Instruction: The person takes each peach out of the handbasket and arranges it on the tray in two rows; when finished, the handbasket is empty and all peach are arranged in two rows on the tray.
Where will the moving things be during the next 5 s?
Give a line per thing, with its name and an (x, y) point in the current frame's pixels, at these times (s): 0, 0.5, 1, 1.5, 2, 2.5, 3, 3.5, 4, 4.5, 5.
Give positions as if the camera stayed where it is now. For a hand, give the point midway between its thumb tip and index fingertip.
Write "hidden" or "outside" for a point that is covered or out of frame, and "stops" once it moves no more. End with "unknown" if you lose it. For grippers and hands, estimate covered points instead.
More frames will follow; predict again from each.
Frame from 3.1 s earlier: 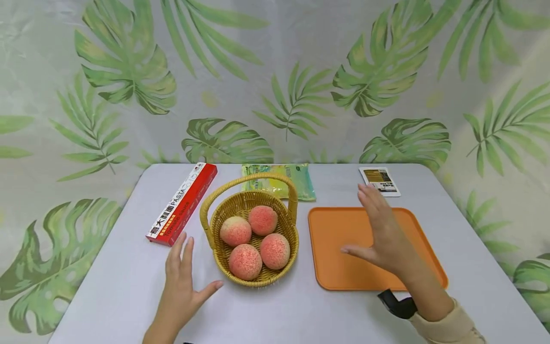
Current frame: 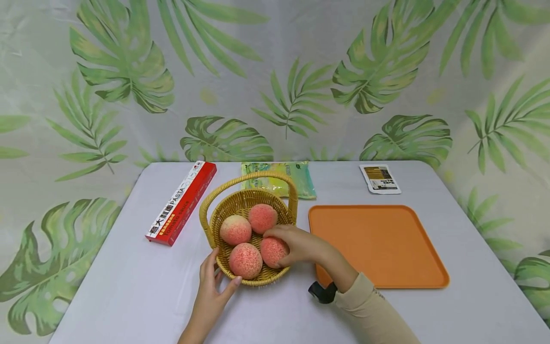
pink peach: (275, 250) (275, 246) (288, 233) (339, 210) (336, 218) stops
right hand: (273, 249) (273, 247) (290, 234) (338, 206) (335, 211) (334, 211) (341, 208) (334, 201) (277, 232) (262, 246) (256, 250)

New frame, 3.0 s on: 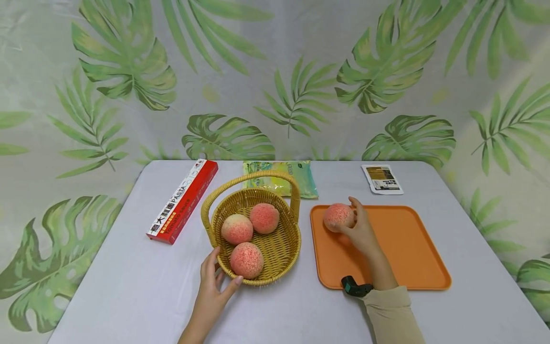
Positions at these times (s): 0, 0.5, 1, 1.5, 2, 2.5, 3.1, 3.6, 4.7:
pink peach: (247, 260) (247, 260) (247, 260) (247, 260) (247, 260) (247, 260) (246, 260) (247, 260) (301, 227)
right hand: (344, 209) (337, 202) (279, 231) (263, 245) (258, 249) (253, 254) (249, 258) (249, 259) (305, 227)

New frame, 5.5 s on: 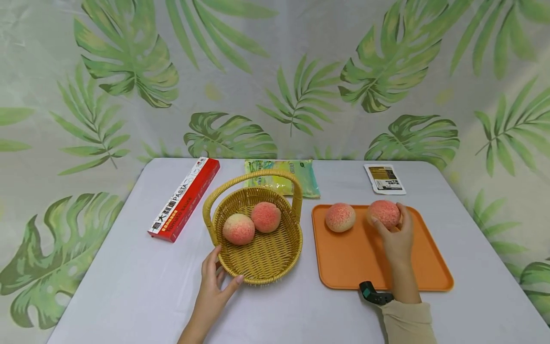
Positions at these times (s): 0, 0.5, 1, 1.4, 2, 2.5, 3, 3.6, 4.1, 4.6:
right hand: (387, 208) (384, 213) (385, 212) (389, 213) (375, 200) (286, 219) (268, 218) (267, 213) stops

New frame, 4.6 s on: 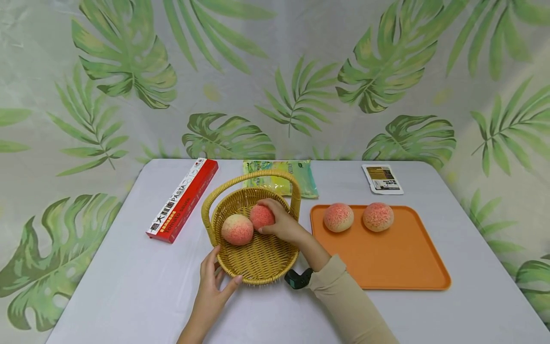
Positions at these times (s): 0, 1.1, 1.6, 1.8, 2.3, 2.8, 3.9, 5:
pink peach: (262, 218) (266, 214) (269, 223) (284, 225) (335, 240) (343, 251) (346, 257) hidden
right hand: (262, 215) (264, 212) (271, 221) (288, 223) (339, 235) (347, 243) (354, 247) (308, 232)

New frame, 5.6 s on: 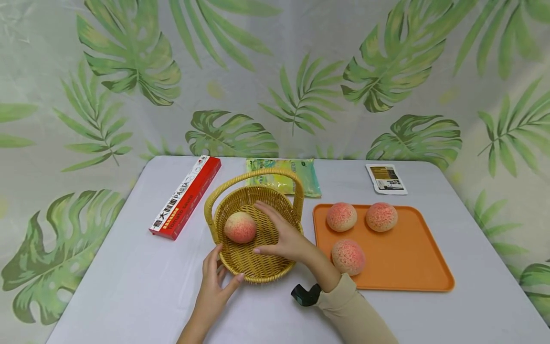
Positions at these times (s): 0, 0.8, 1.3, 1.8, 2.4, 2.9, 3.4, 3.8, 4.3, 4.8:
pink and cream peach: (240, 227) (240, 227) (240, 227) (240, 227) (240, 227) (239, 228) (239, 229) (240, 230) (244, 229) (304, 226)

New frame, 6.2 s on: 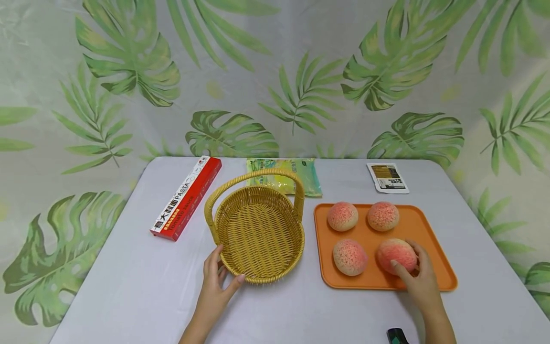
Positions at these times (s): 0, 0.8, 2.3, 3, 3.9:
pink and cream peach: (396, 257) (398, 259) (396, 259) (382, 254) hidden
right hand: (402, 248) (403, 250) (399, 250) (388, 251) unknown

